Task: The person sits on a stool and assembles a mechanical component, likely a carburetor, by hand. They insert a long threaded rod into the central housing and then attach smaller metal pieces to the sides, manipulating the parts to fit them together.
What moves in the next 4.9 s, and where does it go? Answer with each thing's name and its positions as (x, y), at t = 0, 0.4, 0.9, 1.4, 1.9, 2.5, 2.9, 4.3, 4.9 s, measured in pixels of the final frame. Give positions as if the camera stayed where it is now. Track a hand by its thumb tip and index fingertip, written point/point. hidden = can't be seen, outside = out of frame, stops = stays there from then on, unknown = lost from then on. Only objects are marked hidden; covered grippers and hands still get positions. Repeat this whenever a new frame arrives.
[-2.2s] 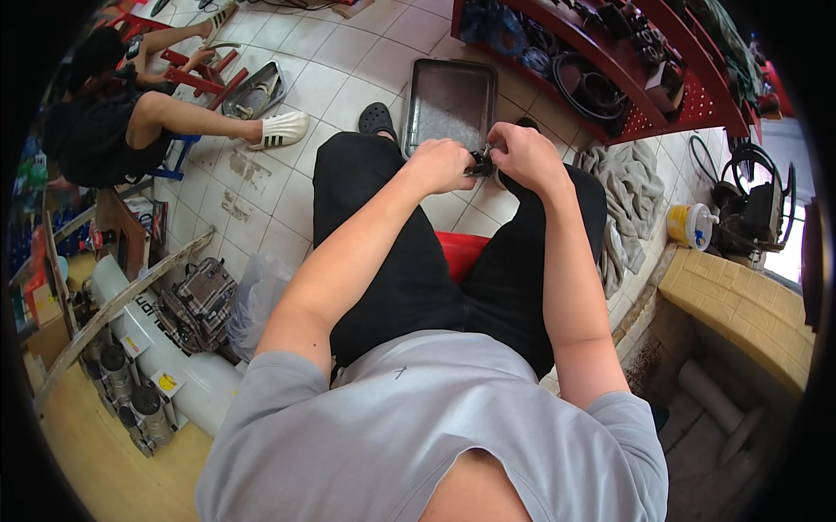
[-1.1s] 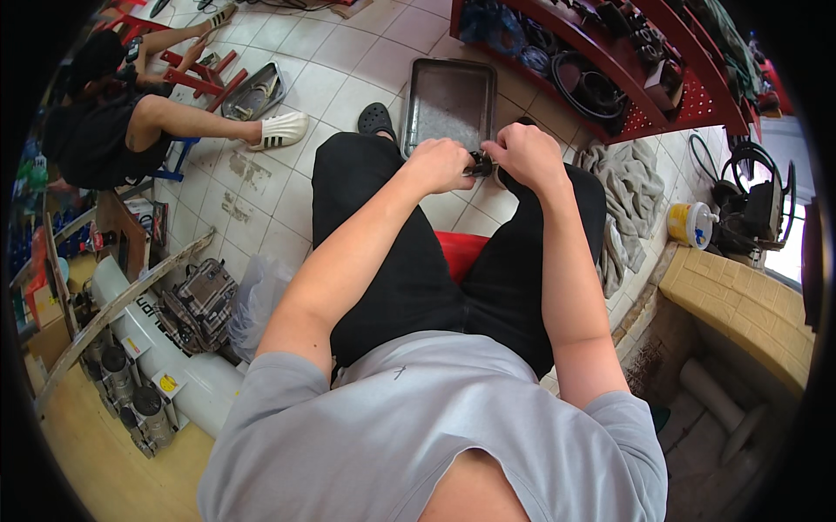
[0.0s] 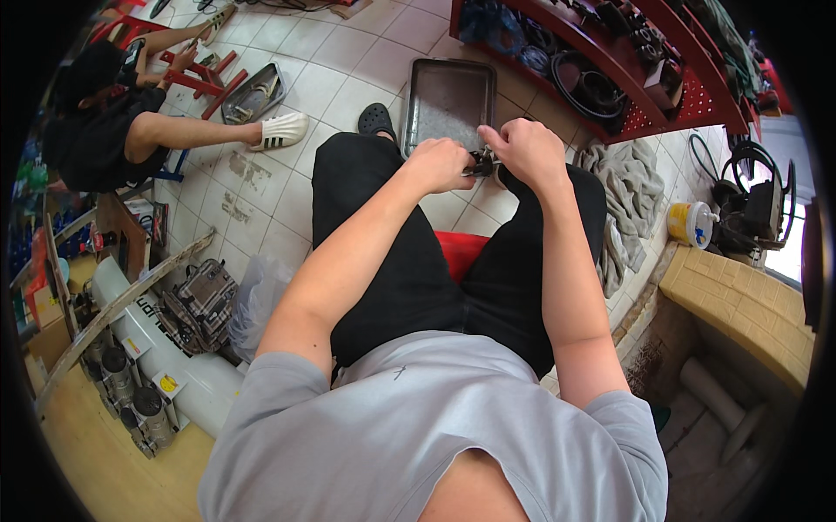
metal hub assembly with threaded rod and side bolts: (481, 162) (481, 163) (480, 165) (481, 163) (481, 162) (485, 156) (473, 115) (494, 116) (501, 115)
left hand: (469, 183)/(467, 168) (469, 184)/(469, 169) (468, 185)/(468, 170) (468, 183)/(468, 168) (469, 184)/(468, 168) (473, 179)/(472, 163) (477, 130)/(473, 125) (475, 145)/(483, 114) (454, 113)/(455, 94)
right hand: (492, 142)/(507, 147) (488, 144)/(501, 139) (491, 147)/(501, 143) (489, 141)/(503, 145) (487, 147)/(500, 147) (497, 113)/(515, 138) (482, 121)/(484, 94) (461, 123)/(466, 118) (467, 120)/(483, 115)

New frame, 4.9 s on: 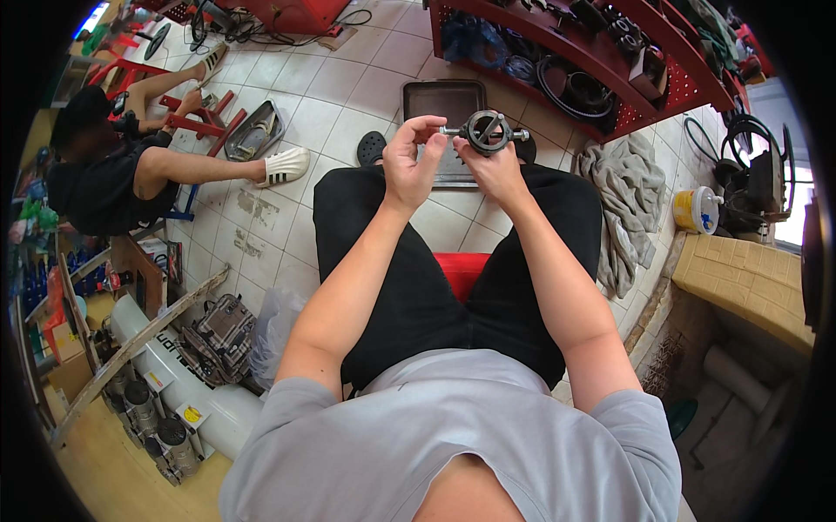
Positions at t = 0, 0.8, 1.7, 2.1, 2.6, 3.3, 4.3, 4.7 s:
metal hub assembly with threaded rod and side bolts: (485, 134) (486, 133) (489, 132) (482, 134) (480, 135) (480, 133) (440, 146) (442, 150)
left hand: (439, 139)/(438, 120) (439, 129)/(441, 119) (450, 129)/(451, 130) (438, 128)/(442, 128) (436, 128)/(439, 134) (443, 130)/(444, 145) (437, 128)/(446, 127) (430, 125)/(452, 134)
right hand: (453, 144)/(468, 137) (456, 144)/(473, 135) (460, 142)/(474, 132) (455, 145)/(468, 132) (454, 147)/(464, 134) (457, 145)/(463, 137) (478, 131)/(476, 109) (473, 130)/(477, 122)

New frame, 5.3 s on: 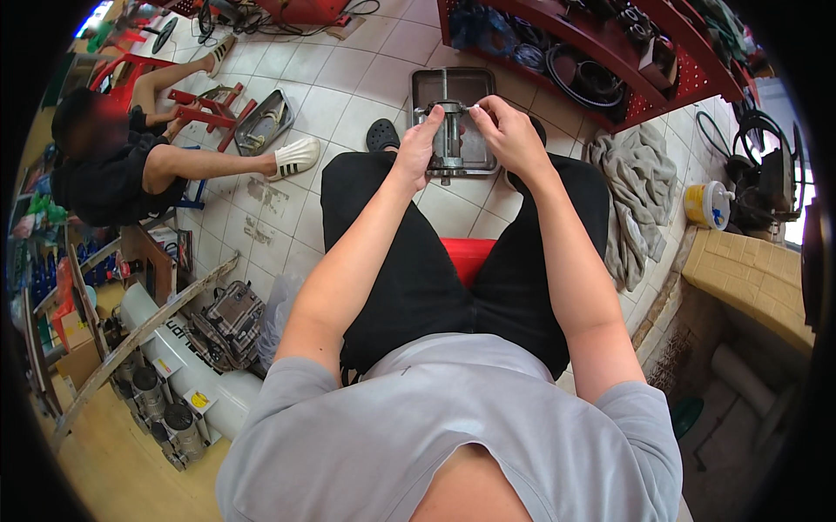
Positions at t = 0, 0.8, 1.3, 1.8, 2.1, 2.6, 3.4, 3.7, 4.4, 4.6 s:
metal hub assembly with threaded rod and side bolts: (448, 134) (451, 131) (457, 144) (440, 97) (446, 110) (432, 78) (433, 82) (431, 76) (426, 74) (424, 75)
left hand: (434, 104)/(456, 118) (470, 137)/(454, 129) (472, 159)/(454, 142) (456, 78)/(437, 84) (469, 98)/(451, 101) (444, 72)/(433, 75) (449, 87)/(432, 78) (443, 80)/(429, 71) stops
right hand: (474, 109)/(479, 109) (473, 112)/(474, 100) (467, 137)/(469, 132) (480, 101)/(492, 101) (472, 152)/(475, 150) (443, 153)/(444, 153) (420, 170)/(421, 170) (435, 171)/(438, 170) (453, 181)/(460, 183) (456, 183)/(459, 185)

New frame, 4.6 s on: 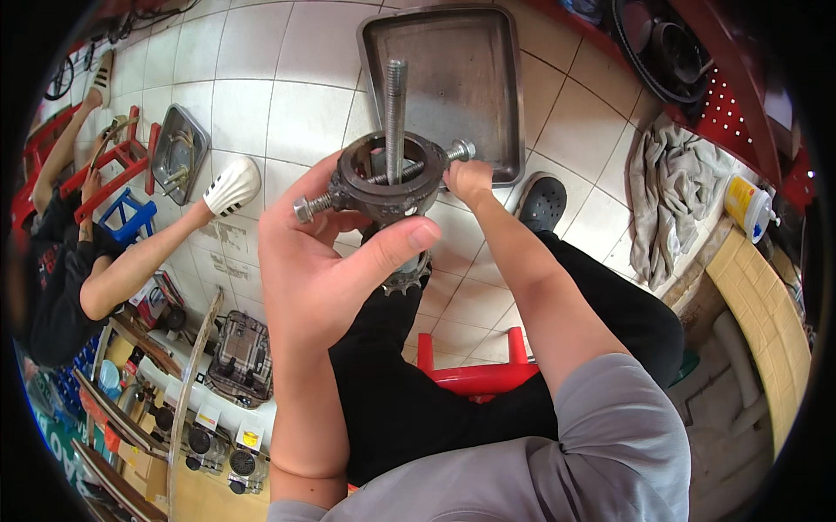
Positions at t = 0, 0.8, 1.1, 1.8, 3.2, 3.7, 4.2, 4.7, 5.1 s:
metal hub assembly with threaded rod and side bolts: (391, 191) (383, 184) (394, 182) (402, 176) (521, 370) (547, 364) (539, 348) (529, 345) (537, 335)
left hand: (434, 227)/(388, 153) (425, 215)/(378, 149) (435, 215)/(384, 148) (440, 204)/(393, 144) (537, 367)/(557, 345) (550, 351)/(589, 331) (538, 308)/(573, 286) (485, 293)/(558, 271) (526, 335)/(573, 289)
right hand: (456, 172)/(460, 171) (449, 80)/(452, 80) (445, 97)/(448, 91) (440, 106)/(447, 100) (560, 401)/(563, 365) (574, 375)/(598, 333) (582, 358)/(610, 342) (563, 375)/(580, 351) (638, 366)/(625, 336)

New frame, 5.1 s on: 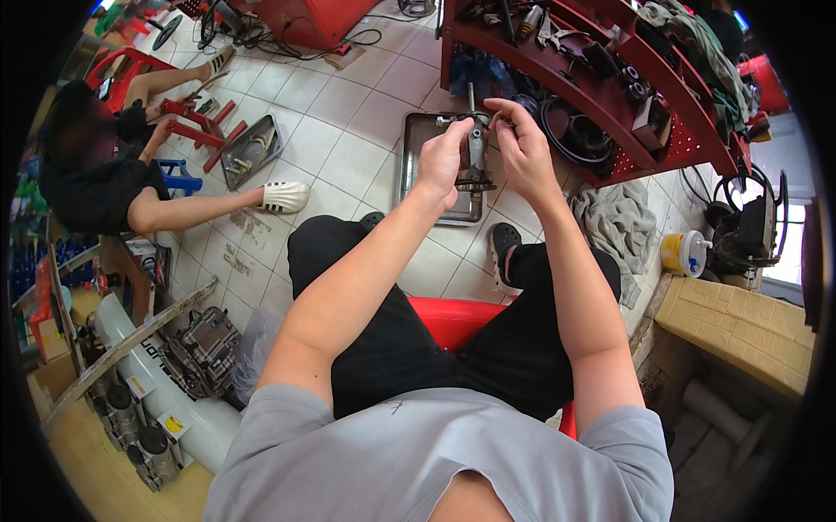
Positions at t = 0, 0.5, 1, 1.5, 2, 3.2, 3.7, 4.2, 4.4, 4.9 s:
metal hub assembly with threaded rod and side bolts: (474, 150) (474, 151) (467, 134) (460, 134) (467, 152) (471, 149) (464, 143) (463, 137) stops
small metal pin: hidden (496, 127) (496, 123) (512, 116) (486, 124) (492, 124) (490, 122) (489, 128) (488, 124) (496, 119)
left hand: (465, 119)/(481, 128) (461, 119)/(480, 131) (477, 138)/(461, 129) (472, 126)/(448, 120) (472, 127)/(485, 129) (476, 124)/(488, 129) stops
right hand: (500, 122)/(488, 111) (487, 130)/(494, 120) (494, 125)/(501, 119) (504, 118)/(510, 114) (485, 128)/(489, 116) (500, 121)/(498, 111) (498, 125)/(499, 116) (497, 123)/(498, 152) (497, 121)/(493, 148) (505, 120)/(497, 145)

